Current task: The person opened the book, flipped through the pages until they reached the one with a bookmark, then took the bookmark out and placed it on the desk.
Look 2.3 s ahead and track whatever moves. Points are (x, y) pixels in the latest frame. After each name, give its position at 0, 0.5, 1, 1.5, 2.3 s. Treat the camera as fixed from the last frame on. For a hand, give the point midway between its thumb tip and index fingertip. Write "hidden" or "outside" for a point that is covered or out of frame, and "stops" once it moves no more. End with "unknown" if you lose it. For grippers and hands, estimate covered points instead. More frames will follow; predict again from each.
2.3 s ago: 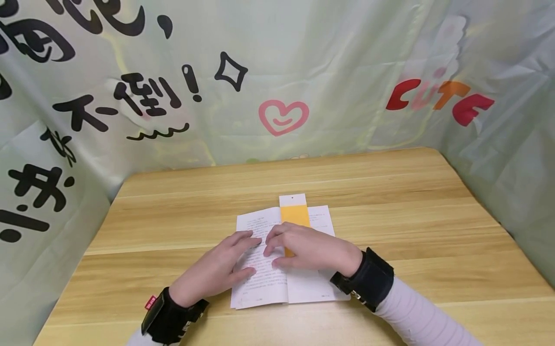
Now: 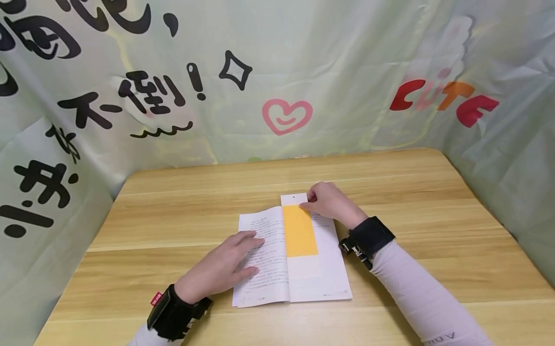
yellow and white bookmark: (300, 234) (304, 232) (312, 231) (334, 227) (365, 221)
right hand: (312, 208) (310, 202) (316, 194) (335, 189) (366, 186)

